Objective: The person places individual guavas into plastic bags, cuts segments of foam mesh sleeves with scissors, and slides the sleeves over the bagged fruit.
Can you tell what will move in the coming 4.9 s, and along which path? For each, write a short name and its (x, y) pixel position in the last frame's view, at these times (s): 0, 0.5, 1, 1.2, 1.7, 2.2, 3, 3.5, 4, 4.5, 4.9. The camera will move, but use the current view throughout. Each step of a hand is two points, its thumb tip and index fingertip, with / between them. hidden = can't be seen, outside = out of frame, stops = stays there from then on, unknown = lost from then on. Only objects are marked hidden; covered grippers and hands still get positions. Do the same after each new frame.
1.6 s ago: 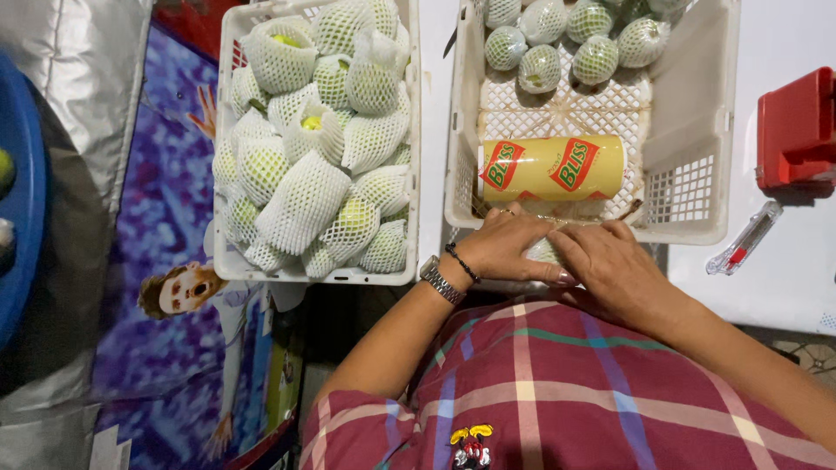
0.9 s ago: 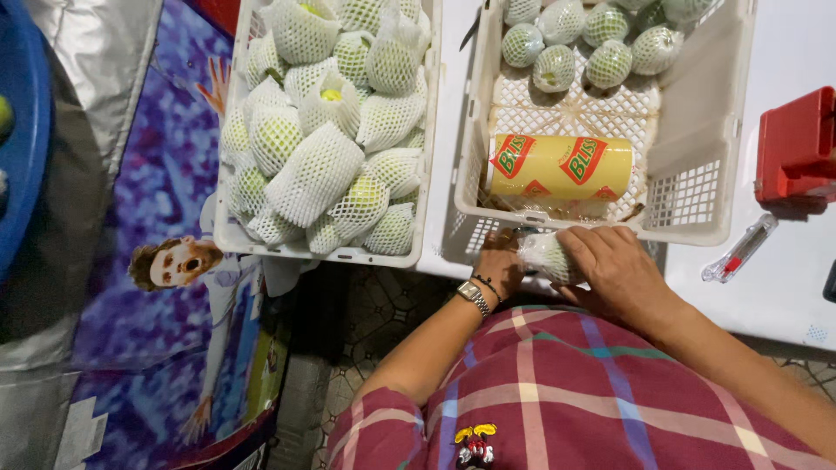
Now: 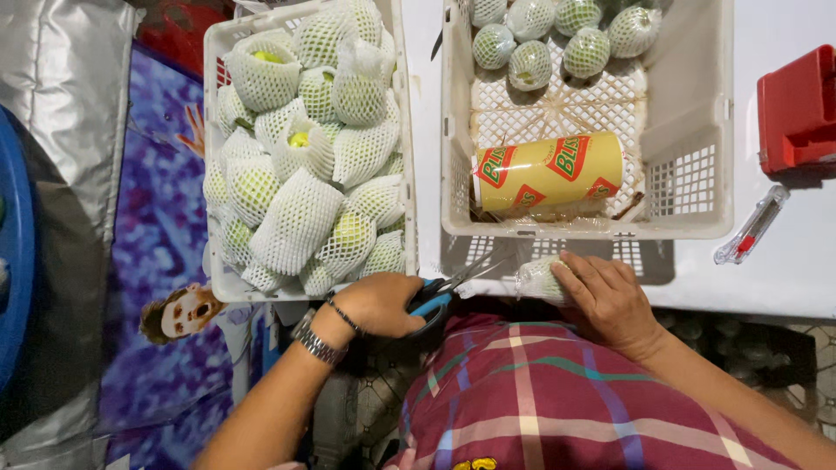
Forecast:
guava in foam net and clear film: (546, 279) (547, 280) (547, 279) (546, 280) (549, 283) (548, 285) (551, 286) (554, 291) (625, 299) (662, 205) (628, 217)
blue and black scissors: (447, 287) (482, 261) (475, 262) (480, 264) (505, 260) (514, 262) (523, 260) (535, 267) (523, 269) (583, 255) (583, 255)
left hand: (423, 323)/(414, 303) (455, 282)/(443, 266) (446, 278)/(441, 262) (448, 286)/(444, 268) (477, 280)/(478, 263) (491, 284)/(487, 265) (500, 284)/(486, 265) (512, 278)/(503, 262) (506, 271)/(506, 268) (639, 284)/(635, 210) (661, 274)/(621, 160)
right hand: (572, 282)/(554, 264) (561, 291)/(554, 267) (566, 290)/(555, 269) (566, 291)/(555, 269) (566, 293)/(554, 271) (565, 294)/(554, 273) (567, 296)/(555, 277) (565, 299)/(555, 279) (613, 330)/(632, 273) (667, 231)/(673, 187) (660, 235)/(622, 192)

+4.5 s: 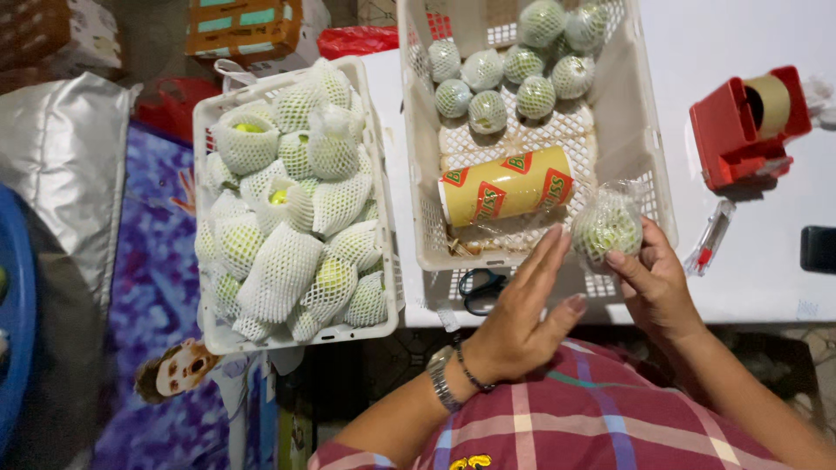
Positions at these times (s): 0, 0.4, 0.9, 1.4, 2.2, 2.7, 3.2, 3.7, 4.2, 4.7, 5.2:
guava in foam net and clear film: (606, 231) (576, 244) (545, 205) (549, 187) (529, 183) (525, 187) (555, 201) (529, 179) (534, 184) (539, 184) (563, 213)
left hand: (578, 303)/(569, 239) (606, 293)/(564, 194) (554, 197)/(562, 188) (538, 170)/(560, 172) (530, 159)/(541, 170) (531, 157)/(547, 172) (594, 237)/(552, 154) (561, 157)/(542, 151) (543, 166)/(550, 174) (596, 191)/(577, 179) (534, 203)/(560, 169)
right hand: (612, 254)/(615, 214) (605, 258)/(570, 222) (608, 181)/(554, 221) (605, 193)/(601, 183) (593, 210)/(595, 204) (568, 208)/(554, 203) (585, 184)/(580, 192) (573, 197)/(578, 161) (581, 190)/(574, 187) (579, 172)/(582, 178) (590, 179)/(588, 181)

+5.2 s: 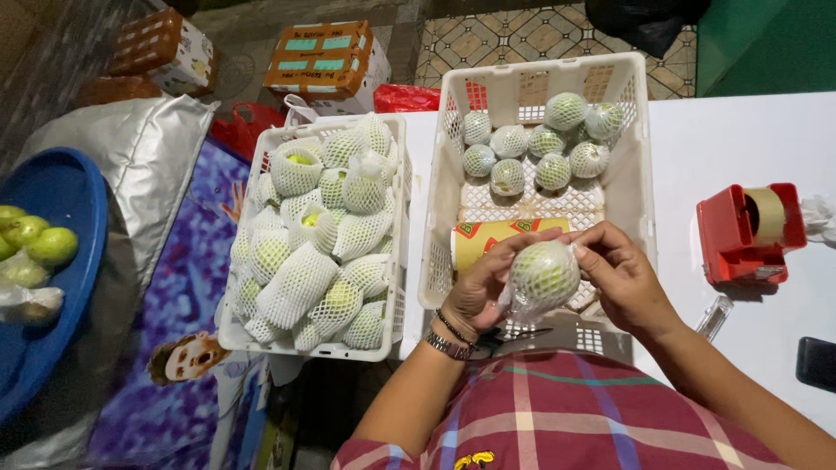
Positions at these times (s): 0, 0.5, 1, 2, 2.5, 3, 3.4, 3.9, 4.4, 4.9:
guava in foam net and clear film: (543, 273) (555, 274) (552, 292) (559, 267) (584, 289) (580, 287) (590, 291) (592, 296) (593, 295) (579, 290)
left hand: (518, 260)/(545, 235) (569, 300)/(554, 238) (551, 312)/(565, 238) (572, 290)/(573, 243) (591, 314)/(587, 273) (585, 310)/(581, 269) (592, 316)/(591, 273) (600, 325)/(595, 280) (605, 323)/(597, 279) (598, 313)/(591, 271)
right hand: (571, 247)/(569, 249) (570, 255)/(569, 259) (567, 266)/(570, 273) (579, 259)/(569, 256) (772, 246)/(774, 264) (757, 250)/(760, 252) (759, 277)/(756, 292) (746, 290)/(748, 293) (642, 305)/(640, 296) (597, 283)/(596, 274)

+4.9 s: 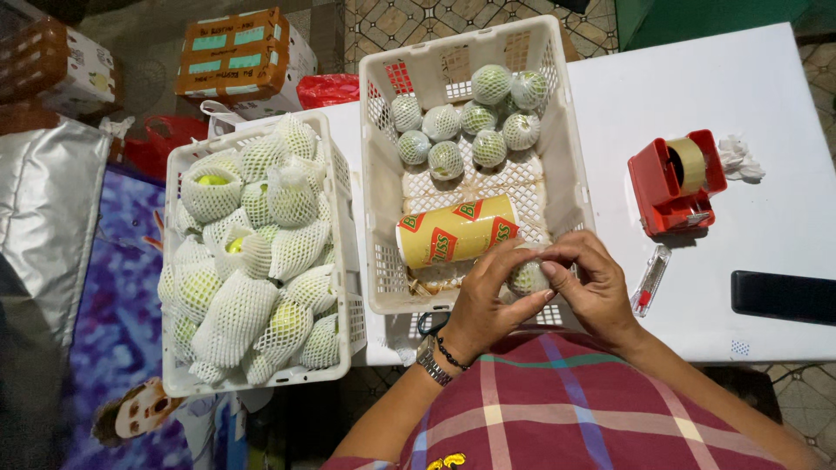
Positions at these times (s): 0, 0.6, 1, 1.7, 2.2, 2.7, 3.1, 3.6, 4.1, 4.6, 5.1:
guava in foam net and clear film: (528, 273) (531, 273) (532, 273) (534, 276) (494, 249) (500, 256) (490, 245) (482, 246) stops
left hand: (548, 294)/(535, 253) (552, 298)/(536, 257) (554, 300)/(524, 259) (557, 300)/(535, 245) (469, 232)/(498, 227) (483, 236)/(496, 235) (470, 225)/(486, 227) (462, 221)/(481, 224) (463, 224)/(476, 223) (465, 227)/(467, 234) (457, 233)/(471, 223)
right hand: (544, 263)/(542, 254) (542, 259)/(551, 224) (538, 260)/(536, 232) (543, 257)/(540, 228) (574, 232)/(566, 214) (519, 249)/(514, 242) (547, 244)/(543, 232) (509, 270)/(509, 270) (535, 257)/(537, 264) (518, 254)/(523, 253) (556, 244)/(559, 217)

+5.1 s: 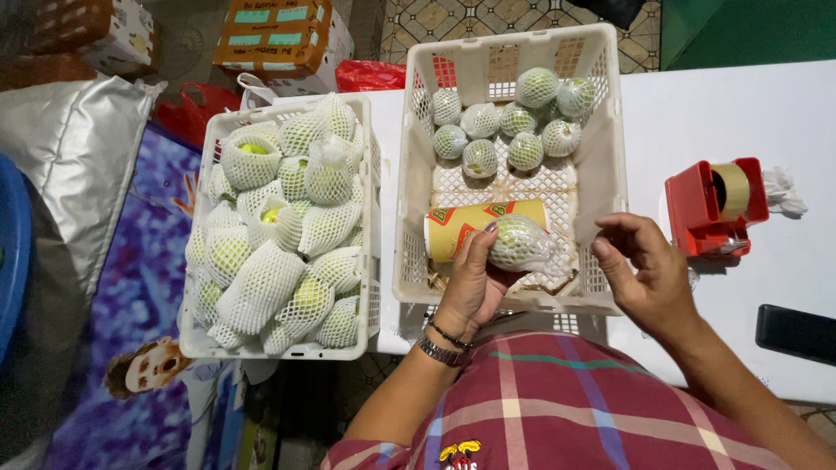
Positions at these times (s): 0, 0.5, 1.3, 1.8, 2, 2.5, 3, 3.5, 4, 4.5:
guava in foam net and clear film: (517, 243) (504, 242) (525, 248) (525, 252) (525, 252) (532, 244) (547, 267) (547, 278) (573, 356) (568, 316)
left hand: (495, 228)/(509, 220) (479, 231)/(480, 233) (508, 227)/(515, 229) (508, 236)/(520, 231) (512, 233)/(521, 233) (525, 246)/(507, 238) (476, 245)/(513, 254) (569, 307)/(547, 274) (555, 358)/(587, 313) (559, 334)/(565, 269)
right hand: (597, 250)/(603, 224) (610, 244)/(612, 246) (575, 255)/(554, 255) (560, 277)/(561, 267) (557, 272)/(561, 269) (575, 235)/(573, 236) (598, 252)/(596, 251) (574, 259)/(574, 260) (591, 320)/(587, 325) (586, 274)/(582, 278)

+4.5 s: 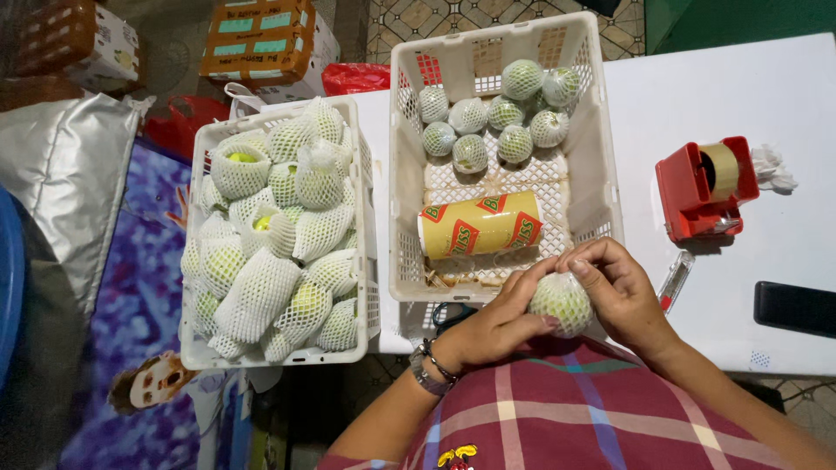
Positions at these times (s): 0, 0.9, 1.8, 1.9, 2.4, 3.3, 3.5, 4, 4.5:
guava in foam net and clear film: (562, 304) (490, 326) (546, 287) (547, 291) (548, 306) (551, 299) stops
left hand: (552, 322)/(555, 257) (486, 351)/(487, 289) (563, 309)/(551, 253) (565, 317)/(552, 261) (566, 329)/(557, 277) (567, 324)/(561, 271) stops
right hand: (577, 262)/(574, 265) (508, 291)/(509, 292) (574, 275)/(561, 267) (622, 253)/(611, 248) (698, 206)/(707, 211) (724, 242)/(723, 239) (733, 243)/(733, 249) (710, 253)/(716, 256) (721, 251)/(724, 251)

